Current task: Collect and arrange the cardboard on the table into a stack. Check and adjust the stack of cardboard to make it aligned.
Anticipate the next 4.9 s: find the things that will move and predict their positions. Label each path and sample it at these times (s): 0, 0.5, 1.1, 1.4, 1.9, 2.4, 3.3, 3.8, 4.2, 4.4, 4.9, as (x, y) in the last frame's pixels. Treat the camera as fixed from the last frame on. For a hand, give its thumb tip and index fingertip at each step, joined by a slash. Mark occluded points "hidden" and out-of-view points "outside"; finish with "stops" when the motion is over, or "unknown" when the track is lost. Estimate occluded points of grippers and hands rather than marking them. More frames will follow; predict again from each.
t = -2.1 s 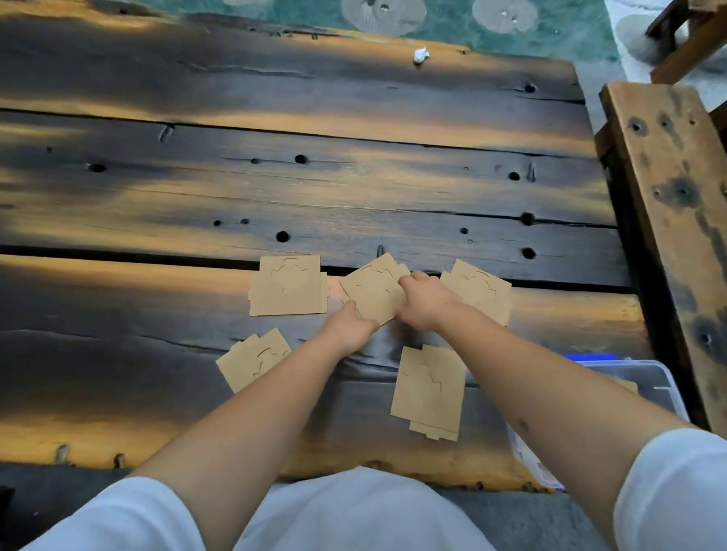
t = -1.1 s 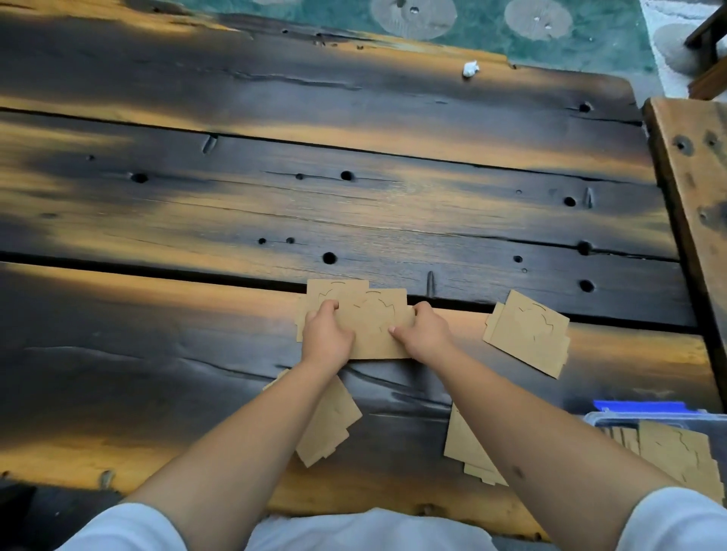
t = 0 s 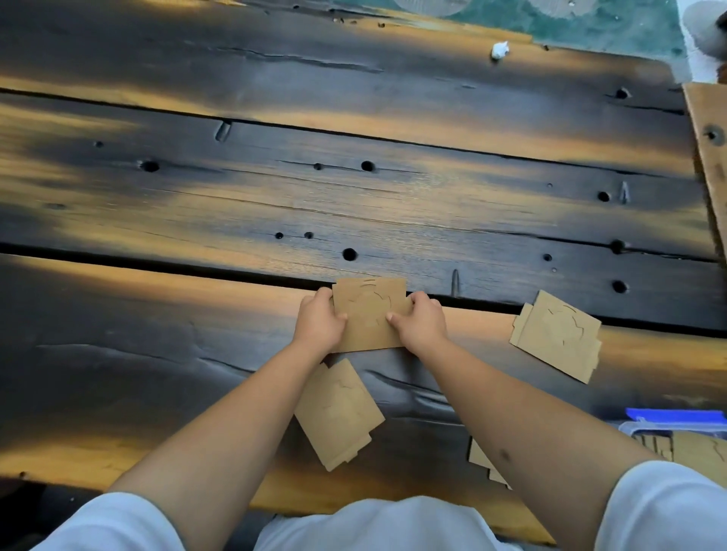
brown die-cut cardboard piece: (369, 314) (496, 332) (570, 338) (561, 335) (538, 385) (520, 439) (361, 434) (316, 418) (332, 412) (357, 405) (385, 417)
left hand: (343, 313)/(337, 300) (464, 331)/(458, 301) (535, 328)/(542, 303) (532, 324)/(530, 301) (510, 382)/(496, 355) (489, 430)/(475, 394) (338, 448)/(323, 423) (298, 426)/(289, 412) (316, 416)/(311, 396) (336, 403)/(331, 375) (353, 417)/(356, 402)
right hand: (388, 312)/(405, 302) (514, 337)/(528, 327) (580, 348)/(595, 346) (569, 339)/(583, 344) (551, 387)/(562, 375) (533, 442)/(547, 431) (378, 424)/(395, 401) (344, 403)/(361, 380) (352, 405)/(373, 374) (374, 407)/(384, 372) (407, 426)/(413, 393)

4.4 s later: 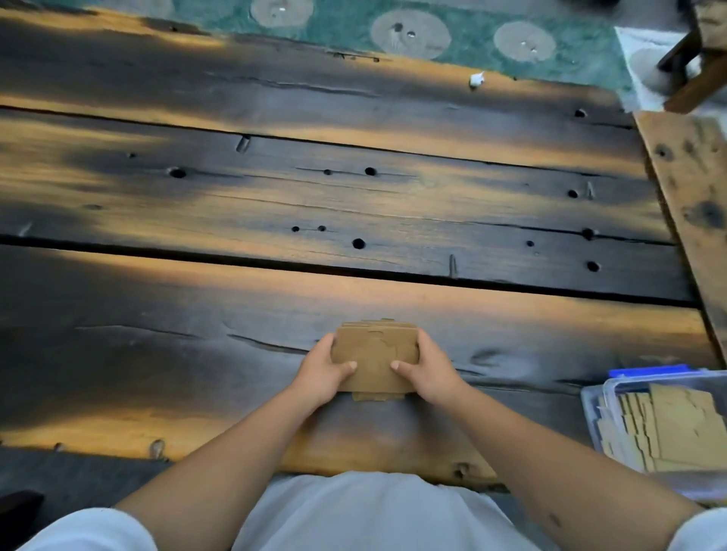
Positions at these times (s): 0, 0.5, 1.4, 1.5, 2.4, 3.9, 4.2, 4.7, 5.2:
brown die-cut cardboard piece: (376, 360) (401, 365) (398, 374) (398, 373) (405, 383) (398, 381) (397, 384) (390, 377) (401, 398)
left hand: (356, 362)/(350, 339) (372, 373)/(375, 356) (378, 379)/(381, 356) (379, 378)/(386, 350) (377, 386)/(389, 371) (372, 382)/(382, 372) (372, 384)/(384, 375) (371, 386)/(383, 378) (379, 404)/(389, 385)
right hand: (390, 363)/(397, 335) (420, 378)/(424, 350) (412, 384)/(419, 366) (412, 385)/(421, 374) (451, 364)/(453, 364) (585, 362)/(594, 357) (592, 380)/(603, 373) (469, 415)/(470, 415) (436, 415)/(440, 417)

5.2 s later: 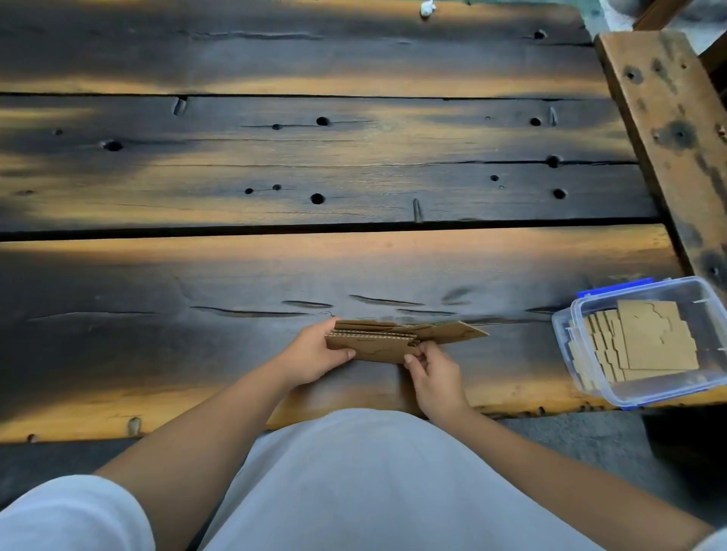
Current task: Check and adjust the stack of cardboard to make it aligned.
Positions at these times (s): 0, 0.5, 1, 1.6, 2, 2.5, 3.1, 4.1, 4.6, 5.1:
left hand: (350, 352)/(358, 333) (351, 346)/(355, 333) (350, 346)/(354, 324) (343, 350)/(352, 321) (351, 353)/(357, 319) (350, 353)/(359, 327) (344, 354)/(354, 344) (345, 360)/(357, 336) (346, 358)/(359, 331) (346, 356)/(333, 304)
right hand: (409, 356)/(413, 358) (454, 332)/(471, 304) (464, 317)/(455, 309) (447, 316)/(434, 313) (414, 333)/(391, 318) (423, 319)/(420, 311) (451, 288)/(442, 298) (342, 322)/(351, 323) (424, 303)/(417, 304) (388, 328)/(380, 329)

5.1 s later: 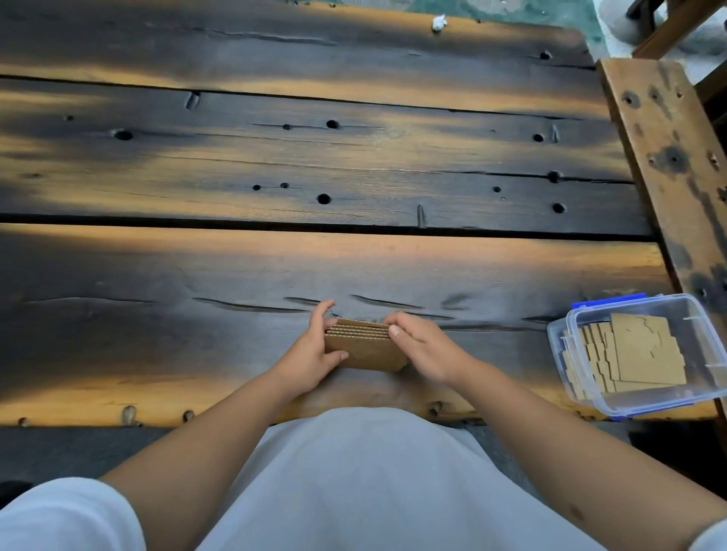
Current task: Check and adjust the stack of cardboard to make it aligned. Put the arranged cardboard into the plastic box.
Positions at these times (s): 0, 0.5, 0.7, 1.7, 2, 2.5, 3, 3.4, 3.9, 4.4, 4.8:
brown die-cut cardboard piece: (366, 348) (367, 353) (365, 346) (380, 319) (391, 320) (463, 325) (616, 336) (629, 351) (607, 356) (604, 357) (622, 358)
left hand: (346, 353)/(335, 302) (345, 357)/(338, 339) (337, 351)/(326, 332) (355, 327)/(345, 319) (367, 326)/(357, 313) (446, 328)/(433, 316) (618, 337)/(596, 324) (634, 361)/(612, 331) (627, 352)/(599, 337) (630, 345)/(587, 331) (640, 339)/(607, 310)
right hand: (390, 327)/(382, 329) (388, 375)/(400, 354) (390, 357)/(399, 341) (407, 319)/(409, 312) (420, 324)/(419, 315) (499, 336)/(497, 322) (663, 345)/(663, 331) (680, 351)/(675, 341) (649, 354)/(655, 342) (644, 357)/(646, 331) (653, 345)/(665, 309)

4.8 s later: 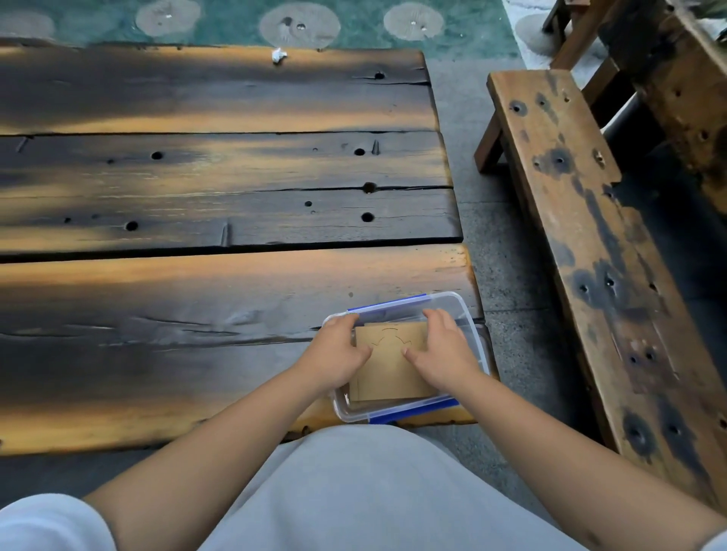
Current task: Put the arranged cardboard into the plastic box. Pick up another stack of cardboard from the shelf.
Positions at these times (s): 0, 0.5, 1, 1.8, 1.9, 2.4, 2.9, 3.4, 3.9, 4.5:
left hand: (371, 341)/(358, 313) (334, 321)/(306, 259) (300, 328)/(260, 240) (297, 356)/(296, 261) (321, 377)/(332, 280) outside/(587, 489) outside unknown
right hand: (401, 346)/(425, 308) (372, 338)/(393, 278) (316, 334)/(351, 249) (306, 373)/(387, 299) (332, 393)/(420, 328) outside outside unknown

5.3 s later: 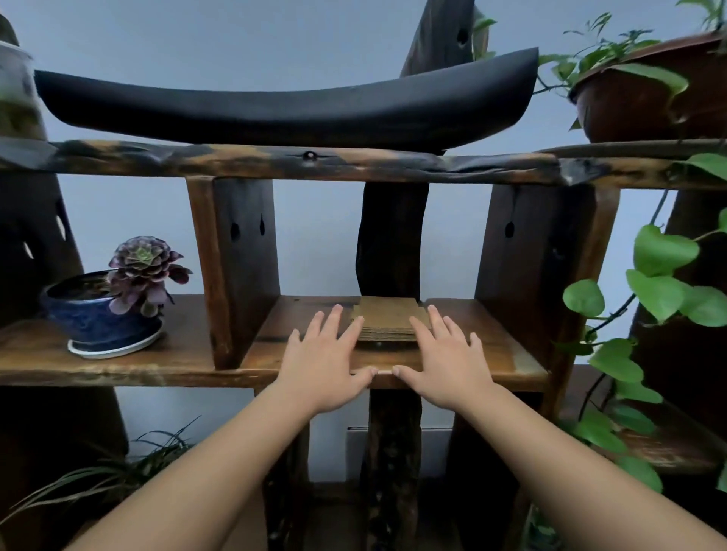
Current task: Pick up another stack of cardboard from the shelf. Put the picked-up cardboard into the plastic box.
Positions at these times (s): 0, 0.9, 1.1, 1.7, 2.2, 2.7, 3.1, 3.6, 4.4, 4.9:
stack of brown cardboard pieces: (389, 318) (387, 316) (389, 313) (388, 304) (386, 305) (386, 307) (392, 340) (377, 452) outside outside
left hand: (375, 365)/(361, 313) (375, 321)/(361, 305) (374, 321)/(360, 299) (369, 327)/(352, 272) (370, 311)/(356, 283) (365, 312)/(349, 290) (366, 342)/(357, 329) (351, 465)/(333, 434) outside outside
right hand: (391, 364)/(411, 314) (411, 310)/(426, 303) (407, 311)/(420, 302) (404, 316)/(421, 282) (385, 313)/(415, 287) (392, 319)/(412, 293) (402, 354)/(419, 329) (395, 477)/(410, 435) outside outside

